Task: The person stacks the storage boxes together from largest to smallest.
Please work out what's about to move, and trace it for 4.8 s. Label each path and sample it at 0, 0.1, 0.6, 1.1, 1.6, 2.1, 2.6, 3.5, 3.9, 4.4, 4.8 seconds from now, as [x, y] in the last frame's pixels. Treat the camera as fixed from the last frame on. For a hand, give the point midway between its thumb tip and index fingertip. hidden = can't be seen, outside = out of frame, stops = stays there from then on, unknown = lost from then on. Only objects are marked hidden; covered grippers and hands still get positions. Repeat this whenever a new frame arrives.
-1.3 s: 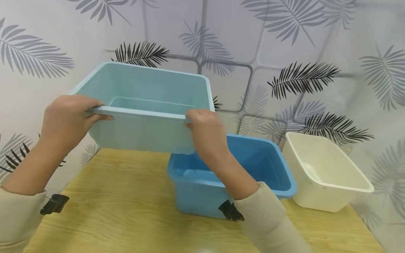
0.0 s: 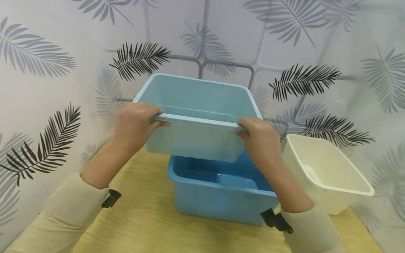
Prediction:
light blue plastic storage box: [197, 117] [199, 117] [215, 118] [229, 122] [237, 126] [240, 131] [238, 138] [236, 145] [236, 147] [236, 149] [235, 150]
left hand: [169, 122] [171, 121] [187, 123] [201, 127] [208, 132] [211, 138] [209, 144] [209, 152] [209, 156] [209, 158] [209, 160]
right hand: [235, 130] [237, 130] [253, 131] [267, 135] [277, 140] [281, 146] [277, 152] [274, 160] [274, 163] [273, 166] [272, 168]

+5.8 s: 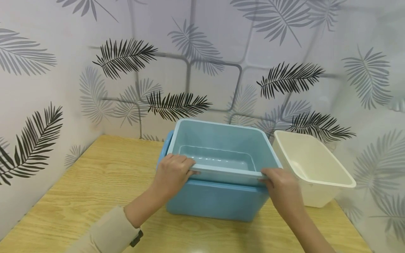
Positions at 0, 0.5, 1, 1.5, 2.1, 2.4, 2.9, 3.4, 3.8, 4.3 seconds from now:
left hand: [198, 166] [198, 169] [196, 173] [195, 176] [204, 174] [221, 176] [255, 185] [279, 192] [301, 206] [300, 200]
right hand: [257, 172] [253, 174] [251, 177] [250, 180] [250, 181] [251, 179] [276, 179] [300, 183] [304, 186] [303, 185]

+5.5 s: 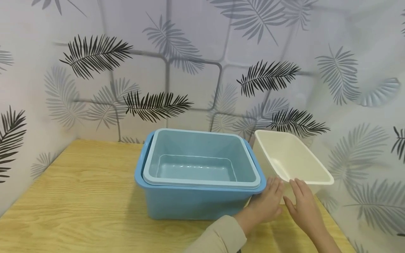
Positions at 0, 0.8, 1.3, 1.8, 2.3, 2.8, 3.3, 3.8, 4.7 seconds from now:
left hand: [277, 190] [276, 191] [283, 194] [282, 193] [282, 190] [279, 188] [280, 188] [289, 196] [279, 187]
right hand: [282, 185] [284, 187] [292, 191] [299, 192] [291, 191] [289, 191] [299, 196] [313, 201] [301, 194]

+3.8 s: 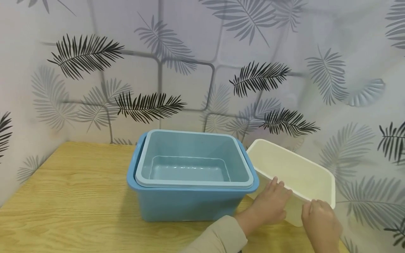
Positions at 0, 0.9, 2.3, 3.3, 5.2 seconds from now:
cream plastic storage box: [290, 181] [290, 181] [290, 181] [290, 181] [340, 181]
left hand: [281, 195] [272, 187] [277, 189] [268, 195] [288, 168]
right hand: [304, 199] [292, 193] [305, 191] [312, 203] unknown

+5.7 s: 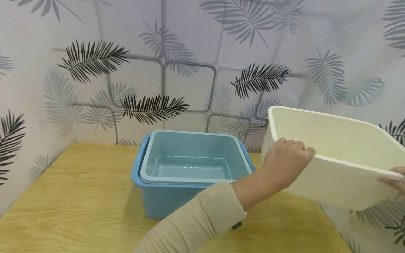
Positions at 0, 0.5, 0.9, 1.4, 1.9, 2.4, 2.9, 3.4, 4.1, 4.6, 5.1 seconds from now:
cream plastic storage box: [333, 157] [320, 148] [306, 143] [291, 139] [273, 133] [253, 130] [237, 129] [222, 126] [210, 130] [207, 134] [205, 139]
left hand: [292, 152] [283, 143] [271, 138] [258, 138] [242, 134] [224, 132] [210, 131] [197, 129] [185, 134] [182, 137] [180, 142]

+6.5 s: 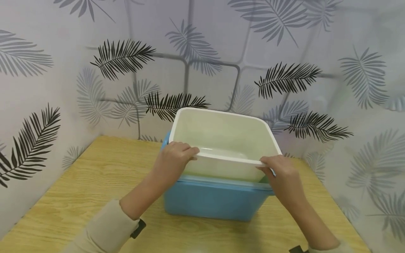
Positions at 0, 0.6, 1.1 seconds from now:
left hand: [200, 154] [199, 159] [197, 162]
right hand: [256, 162] [252, 167] [250, 169]

